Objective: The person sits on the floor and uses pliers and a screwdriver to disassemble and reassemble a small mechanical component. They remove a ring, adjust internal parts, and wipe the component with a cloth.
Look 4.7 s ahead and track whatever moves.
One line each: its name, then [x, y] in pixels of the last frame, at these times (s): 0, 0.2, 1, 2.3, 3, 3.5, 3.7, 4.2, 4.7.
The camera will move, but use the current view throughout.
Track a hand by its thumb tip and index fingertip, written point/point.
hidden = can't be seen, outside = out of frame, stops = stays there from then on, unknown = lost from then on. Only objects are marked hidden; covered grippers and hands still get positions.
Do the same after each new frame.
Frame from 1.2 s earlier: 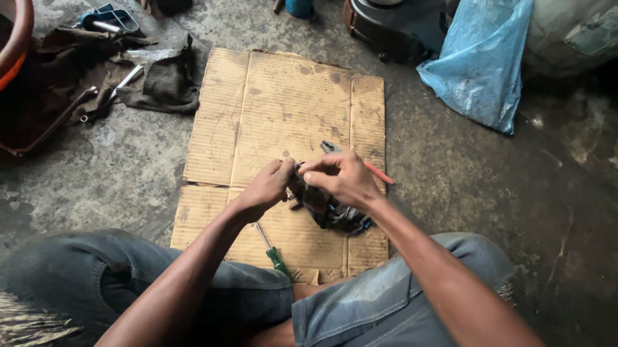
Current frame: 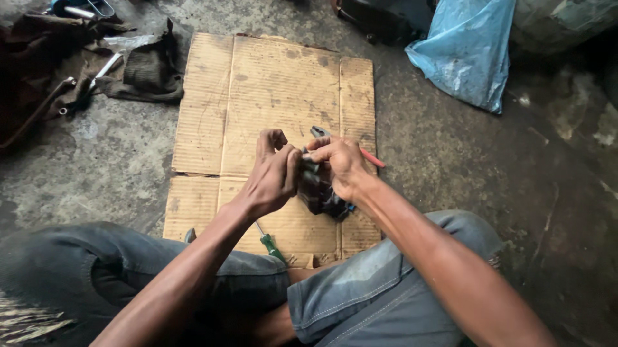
small dark metal piston component: [304, 156] [291, 152] [291, 159] [248, 158] [273, 154] [281, 167] [285, 172] [282, 166] [279, 161]
dark gray wiping cloth: [322, 196] [318, 198] [315, 196] [349, 191] stops
small brown sandpaper piece: hidden hidden hidden [293, 189] [307, 149] [296, 133] [333, 112] [329, 112] [322, 110]
left hand: [297, 154]/[296, 161] [277, 138]/[280, 144] [286, 149]/[289, 157] [241, 134]/[259, 137] [259, 141]/[281, 138] [298, 160]/[313, 155] [284, 157]/[306, 151] [297, 175]/[318, 164] [272, 141]/[284, 140]
right hand: [313, 155]/[311, 147] [308, 167]/[305, 155] [298, 156]/[293, 149] [308, 183]/[298, 175] [309, 154]/[300, 145] [308, 129]/[298, 123] [336, 111]/[332, 102] [328, 118]/[322, 109] [332, 112]/[320, 110]

